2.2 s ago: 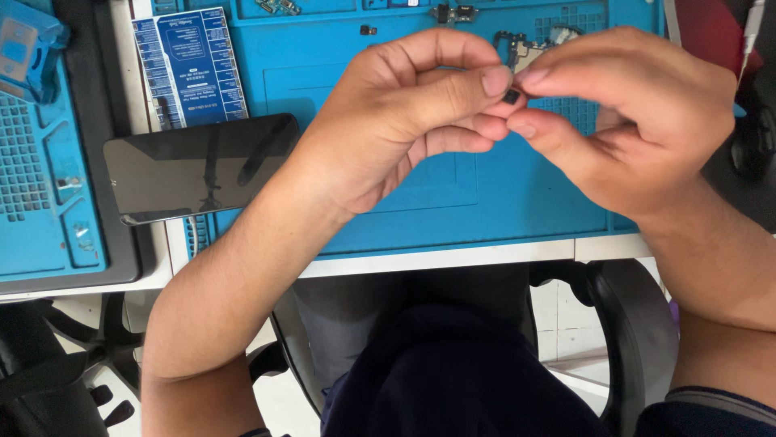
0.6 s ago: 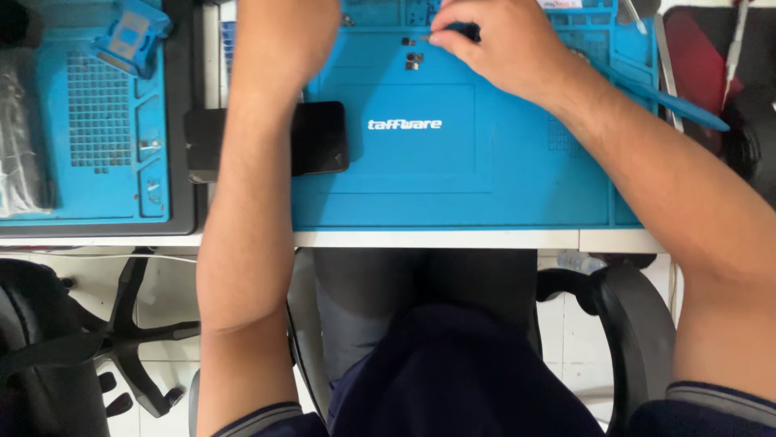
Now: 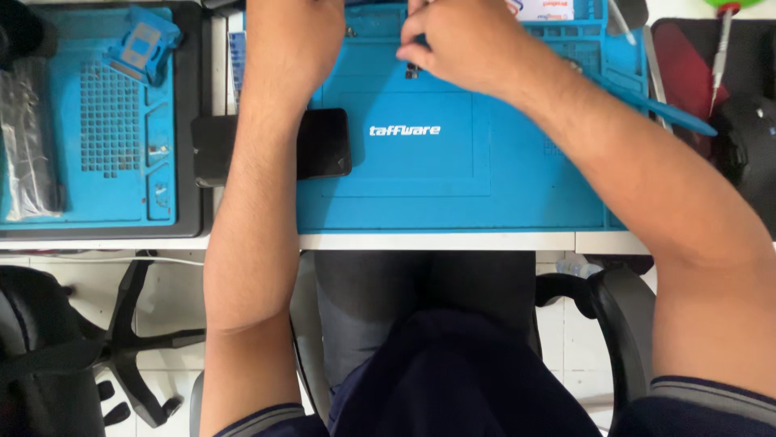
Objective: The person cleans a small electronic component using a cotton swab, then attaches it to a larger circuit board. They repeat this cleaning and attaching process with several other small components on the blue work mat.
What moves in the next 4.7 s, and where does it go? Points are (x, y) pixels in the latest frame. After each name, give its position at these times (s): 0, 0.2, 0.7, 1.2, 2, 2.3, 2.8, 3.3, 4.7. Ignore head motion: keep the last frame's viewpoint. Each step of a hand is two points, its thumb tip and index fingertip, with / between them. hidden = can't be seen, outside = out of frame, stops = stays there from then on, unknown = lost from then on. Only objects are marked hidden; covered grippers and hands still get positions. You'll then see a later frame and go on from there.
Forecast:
small black camera module: hidden hidden hidden (504, 70) (499, 68) (504, 76) (508, 77) (516, 87) (515, 75)
left hand: outside outside (469, 45)/(494, 44) (484, 66)/(498, 75) (484, 63)/(498, 72) (490, 69)/(501, 80) (493, 74)/(506, 85) (498, 82)/(511, 94) (503, 86)/(510, 79)
right hand: (404, 58)/(410, 44) (399, 59)/(406, 45) (495, 58)/(512, 49) (496, 87)/(520, 59) (587, 17)/outside (616, 13)/(619, 4) outside (535, 88)/(529, 65) (583, 39)/(592, 24)

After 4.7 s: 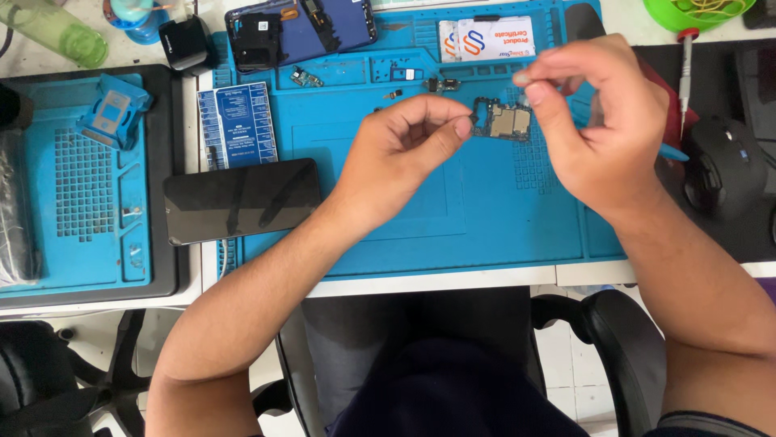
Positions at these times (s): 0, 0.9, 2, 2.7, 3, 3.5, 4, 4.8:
small black camera module: (473, 120) (477, 125) hidden (480, 136) (482, 137) (487, 145) stops
cotton swab: (560, 87) (548, 116) (534, 130) (501, 142) (525, 159) (528, 169) (532, 175) (502, 159)
right hand: (534, 85)/(540, 73) (535, 123)/(548, 108) (521, 131)/(529, 120) (497, 141)/(492, 141) (502, 159)/(532, 139) (498, 166)/(529, 160) (499, 169)/(528, 164) (482, 168)/(511, 168)

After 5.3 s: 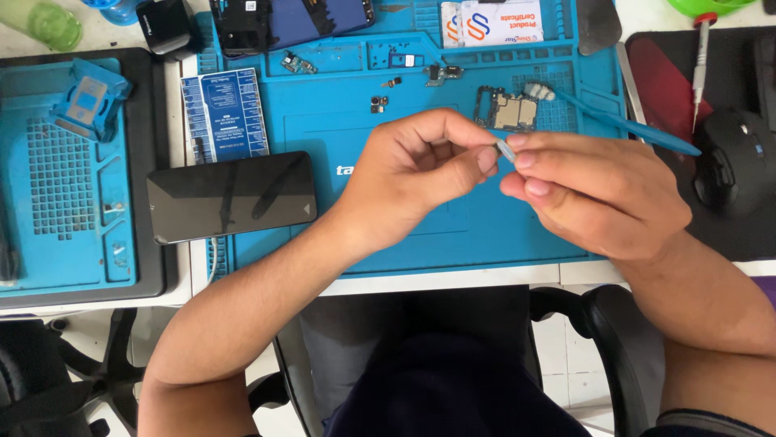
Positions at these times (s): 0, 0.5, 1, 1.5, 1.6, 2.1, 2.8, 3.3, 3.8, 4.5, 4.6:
small black camera module: (497, 147) (498, 146) (488, 139) (493, 146) (494, 146) (491, 143) (486, 143) (418, 113) (370, 92) hidden hidden
cotton swab: (519, 164) (516, 164) (504, 157) (529, 175) (530, 175) (520, 177) (531, 173) (563, 131) (552, 138) (546, 144) (546, 142)
left hand: (481, 162)/(491, 153) (478, 162)/(490, 152) (472, 155)/(482, 148) (474, 161)/(487, 149) (475, 160)/(487, 149) (471, 156)/(483, 148) (471, 157)/(480, 150) (359, 85)/(361, 88) (353, 88)/(356, 91) (383, 116)/(380, 105) (383, 116)/(382, 106)
right hand: (501, 174)/(536, 176) (495, 172)/(528, 174) (488, 166)/(517, 168) (502, 169)/(534, 165) (502, 168)/(533, 165) (491, 174)/(522, 172) (502, 161)/(538, 162) (526, 116)/(560, 127) (518, 128)/(551, 135) (509, 130)/(546, 137) (506, 131)/(546, 136)

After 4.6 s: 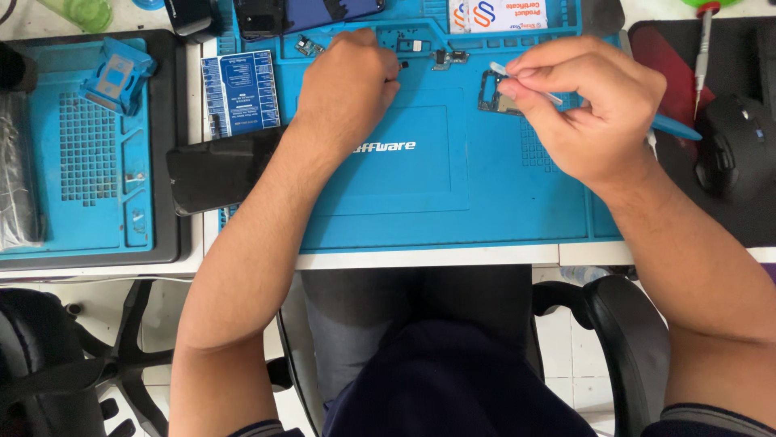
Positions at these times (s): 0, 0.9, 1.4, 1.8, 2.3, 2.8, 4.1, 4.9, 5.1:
silver-framed camera module: hidden (464, 89) (475, 90) (483, 92) (493, 93) (509, 73) (486, 132) (500, 151) (503, 155)
cotton swab: (537, 87) (516, 94) (506, 98) (507, 96) (517, 88) (531, 74) (543, 112) (532, 142) (530, 153)
left hand: (390, 87)/(389, 77) (475, 101)/(474, 75) (471, 107)/(480, 80) (484, 112)/(483, 78) (485, 111)/(481, 74) (479, 102)/(477, 78) (477, 142)/(481, 123) (483, 151)/(487, 133) (483, 154)/(491, 136)
right hand: (501, 80)/(536, 80) (498, 90)/(507, 84) (498, 99)/(490, 92) (501, 97)/(490, 92) (513, 88)/(506, 88) (531, 69)/(527, 73) (555, 115)/(578, 94) (535, 146)/(562, 129) (533, 161)/(552, 147)

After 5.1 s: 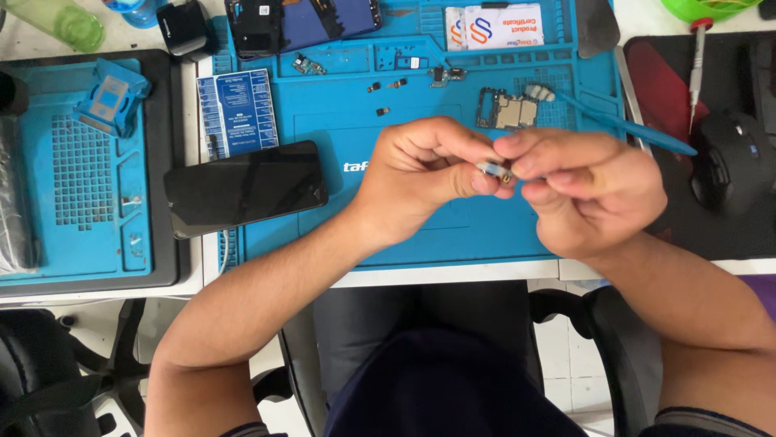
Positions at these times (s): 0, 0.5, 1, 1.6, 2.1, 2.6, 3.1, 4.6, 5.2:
silver-framed camera module: (501, 174) (503, 182) (505, 189) (497, 177) (502, 172) (501, 170) (501, 168) (490, 133) (372, 104)
cotton swab: (529, 180) (528, 191) (535, 195) (514, 189) (545, 177) (525, 180) (521, 180) (515, 114) (523, 76)
left hand: (481, 178)/(488, 160) (486, 186)/(493, 169) (489, 193)/(491, 183) (483, 182)/(489, 167) (486, 179)/(492, 164) (487, 176)/(494, 161) (487, 176)/(494, 161) (491, 154)/(485, 123) (371, 102)/(363, 93)
right hand: (532, 187)/(551, 174) (524, 203)/(544, 189) (548, 205)/(565, 187) (509, 190)/(542, 195) (549, 189)/(572, 176) (520, 190)/(550, 188) (518, 193)/(552, 196) (511, 125)/(541, 124) (517, 74)/(540, 74)

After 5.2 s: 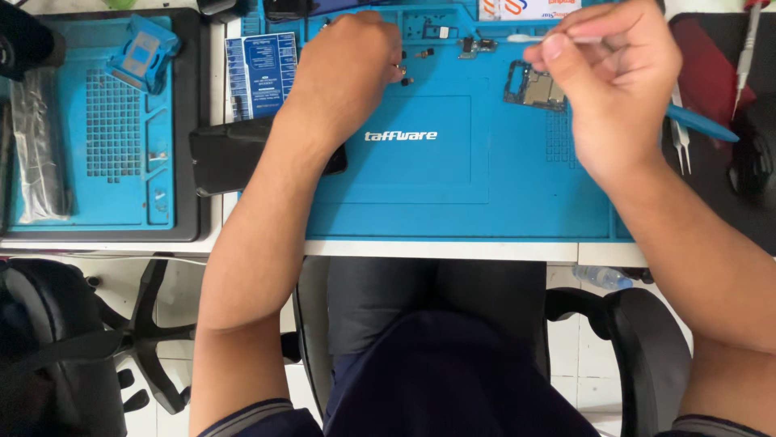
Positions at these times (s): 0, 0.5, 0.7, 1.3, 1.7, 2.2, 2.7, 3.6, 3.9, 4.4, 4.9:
small black camera module: (406, 81) (406, 81) hidden hidden hidden (515, 79) (514, 81) (530, 131) (532, 128) (529, 117) (530, 109)
cotton swab: (560, 39) (564, 21) (559, 21) (512, 41) (539, 41) (581, 40) (643, 40) (597, 139) (604, 135) (597, 139) (621, 133)
left hand: (397, 68)/(390, 58) (395, 72)/(388, 57) (397, 84)/(394, 74) (408, 89)/(420, 81) (476, 93)/(480, 79) (506, 91)/(508, 68) (504, 102)/(506, 85) (512, 148)/(516, 135) (515, 146)/(519, 133) (514, 137)/(518, 125) (518, 132)/(520, 120)
right hand: (554, 37)/(578, 38) (576, 31)/(589, 33) (574, 33)/(586, 33) (511, 62)/(501, 49) (499, 89)/(486, 84) (534, 76)/(511, 79) (660, 63)/(628, 35) (617, 139)/(597, 122) (606, 134)/(604, 100) (595, 132)/(594, 109) (622, 130)/(622, 105)

